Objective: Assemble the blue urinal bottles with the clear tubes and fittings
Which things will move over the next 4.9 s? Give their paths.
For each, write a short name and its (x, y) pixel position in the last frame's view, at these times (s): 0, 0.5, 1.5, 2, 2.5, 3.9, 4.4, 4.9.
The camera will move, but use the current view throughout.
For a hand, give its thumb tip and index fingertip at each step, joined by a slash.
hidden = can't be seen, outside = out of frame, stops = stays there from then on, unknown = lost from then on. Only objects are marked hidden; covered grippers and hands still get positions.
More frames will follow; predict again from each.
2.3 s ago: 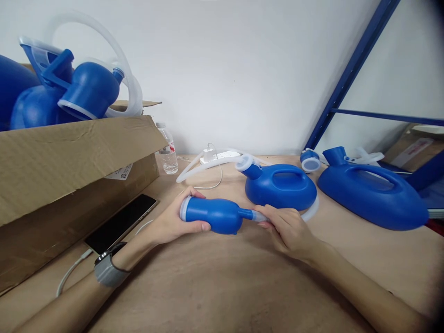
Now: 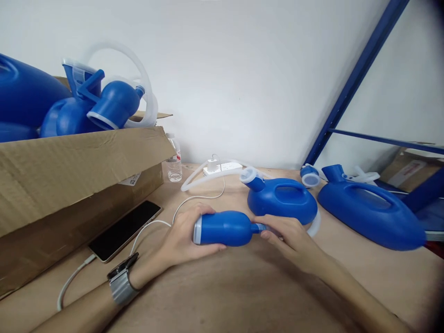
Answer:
blue urinal receiver cup with white rim: (225, 228) (224, 226) (231, 230) (234, 235) (235, 237) (233, 235) (236, 240) (236, 240)
clear corrugated tube: (316, 223) (330, 219) (345, 222) (341, 224) (342, 218) (330, 187) (331, 198) (329, 198)
metal wire hose clip: hidden (301, 230) (312, 234) (283, 236) (282, 238) (278, 234) (284, 239) (282, 239)
left hand: (225, 246)/(215, 215) (224, 239)/(209, 209) (231, 250)/(217, 213) (234, 259)/(219, 219) (236, 263)/(221, 222) (211, 241)/(223, 232) (223, 255)/(227, 237) (226, 256)/(225, 237)
right hand: (260, 225)/(250, 222) (311, 263)/(297, 241) (305, 235)/(304, 232) (281, 239)/(280, 238) (279, 240)/(280, 240) (278, 236)/(266, 235) (280, 239)/(277, 255) (279, 238)/(283, 262)

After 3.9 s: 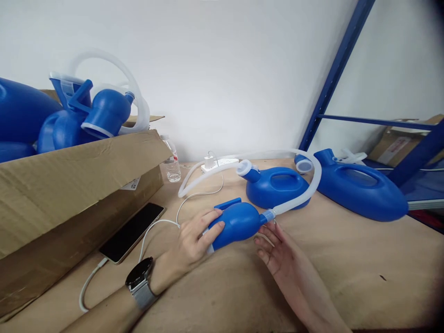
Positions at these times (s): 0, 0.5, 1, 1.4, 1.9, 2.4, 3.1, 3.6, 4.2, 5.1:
blue urinal receiver cup with white rim: (234, 225) (237, 229) (237, 229) (237, 229) (238, 230) (239, 228) (240, 234) (234, 225) (225, 208) (222, 206)
clear corrugated tube: (317, 171) (318, 181) (316, 181) (318, 175) (337, 177) (337, 177) (321, 187) (328, 193) (326, 216) (325, 224)
metal wire hose clip: (274, 219) (279, 223) (278, 223) (275, 223) (272, 226) (273, 223) (273, 228) (269, 233) (248, 234) (236, 225)
left hand: (214, 233)/(224, 222) (226, 244)/(228, 227) (230, 244)/(227, 227) (217, 236)/(227, 234) (224, 244)/(230, 243) (228, 237)/(231, 236) (234, 251)/(227, 223) (229, 242)/(223, 211) (234, 231)/(243, 237) (240, 225)/(243, 243)
right hand: (274, 221)/(264, 222) (275, 222)/(275, 238) (274, 222)/(281, 243) (272, 223)/(276, 244) (271, 228)/(276, 248) (267, 226)/(268, 244) (274, 225)/(265, 243) (288, 235)/(283, 217) (265, 234)/(260, 234) (252, 243)/(243, 226)

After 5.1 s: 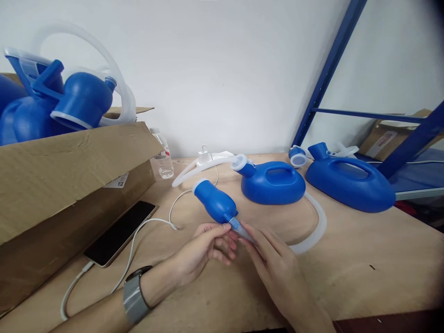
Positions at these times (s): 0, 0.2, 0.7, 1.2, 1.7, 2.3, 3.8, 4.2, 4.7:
blue urinal receiver cup with white rim: (216, 203) (216, 202) (219, 206) (216, 205) (216, 205) (212, 205) (223, 215) stops
clear corrugated tube: (322, 219) (323, 219) (327, 221) (326, 223) (329, 224) (329, 222) (346, 198) (346, 190) (344, 193)
metal wire hose clip: (231, 222) (231, 224) (232, 223) (231, 224) (234, 227) (232, 228) (253, 228) (255, 224) (257, 228)
left hand: (234, 222)/(237, 240) (234, 225)/(237, 239) (233, 222)/(231, 233) (234, 224)/(232, 236) (240, 230)/(237, 248) (239, 233)/(237, 249) (221, 213)/(211, 207) (218, 211)/(212, 208) (221, 215)/(212, 206)
right hand: (247, 240)/(237, 223) (247, 241)/(240, 227) (248, 240)/(242, 227) (246, 240)/(240, 227) (252, 241)/(242, 232) (245, 240)/(243, 234) (274, 236)/(267, 239) (256, 227)/(245, 229) (255, 231)/(244, 240)

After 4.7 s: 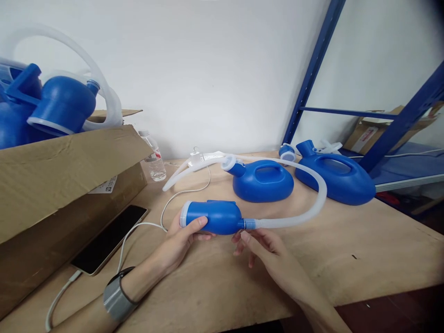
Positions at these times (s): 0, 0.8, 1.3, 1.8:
clear corrugated tube: (323, 189) (322, 180) (313, 171) (312, 172)
metal wire hose clip: (245, 226) (251, 221) (253, 219) (255, 215)
left hand: (209, 216)/(203, 207) (213, 220)/(203, 206) (215, 221)/(204, 209) (219, 225)/(207, 211)
right hand: (242, 230)/(234, 238) (247, 223)/(238, 237) (248, 221)/(242, 231) (253, 220)/(249, 233)

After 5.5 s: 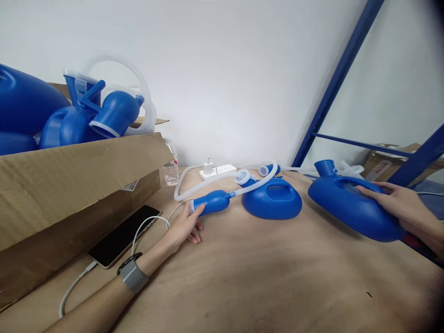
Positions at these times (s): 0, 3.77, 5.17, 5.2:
blue urinal receiver cup with white rim: (211, 203) (234, 210) (243, 188) (243, 188)
clear corrugated tube: (274, 168) (296, 181) (295, 190) (295, 190)
metal wire hose clip: (232, 196) (252, 212) (264, 195) (264, 195)
blue urinal bottle with open neck: (356, 207) (386, 228) stops
blue urinal receiver cup with white rim: (268, 170) (374, 148) (225, 232) (220, 233)
clear corrugated tube: (300, 170) (288, 150) (321, 204) (317, 206)
left hand: (205, 203)/(200, 204) (232, 224)/(223, 196) (215, 206)/(223, 201) (209, 204)/(220, 201)
right hand: (352, 183)/(364, 184) (340, 163)/(353, 132) (235, 224)/(212, 208) (231, 226)/(206, 211)

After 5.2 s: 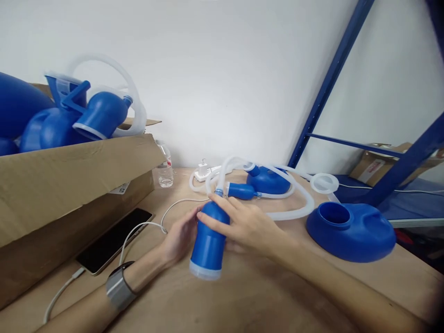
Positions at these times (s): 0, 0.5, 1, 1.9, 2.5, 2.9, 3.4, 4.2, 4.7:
blue urinal bottle with open neck: (351, 231) (351, 231) (341, 233) (299, 242) (299, 242) (299, 242) (301, 237) (291, 232) (291, 232)
blue urinal receiver cup with white rim: (211, 237) (182, 242) (175, 232) (173, 216) stops
clear corrugated tube: (305, 209) (271, 242) (268, 253) (231, 242) (232, 241) (230, 242) (227, 244) (221, 168) (220, 168)
translucent white cap fitting: (324, 183) (324, 183) (324, 183) (264, 181) (256, 180) (263, 184) (243, 175) (221, 210) (222, 210)
left hand: (201, 206)/(213, 203) (197, 219)/(201, 206) (195, 210)/(194, 200) (261, 191)/(265, 191) (272, 187)/(263, 169) (277, 188)/(267, 186) (253, 183)/(237, 172) (225, 219)/(224, 210) (224, 215)/(226, 214)
right hand: (222, 229)/(197, 215) (190, 246)/(183, 216) (331, 206)/(326, 193) (267, 186)/(264, 175) (269, 203)/(256, 176) (273, 192)/(264, 182) (265, 199)/(260, 175) (226, 221)/(221, 204) (225, 221)/(222, 203)

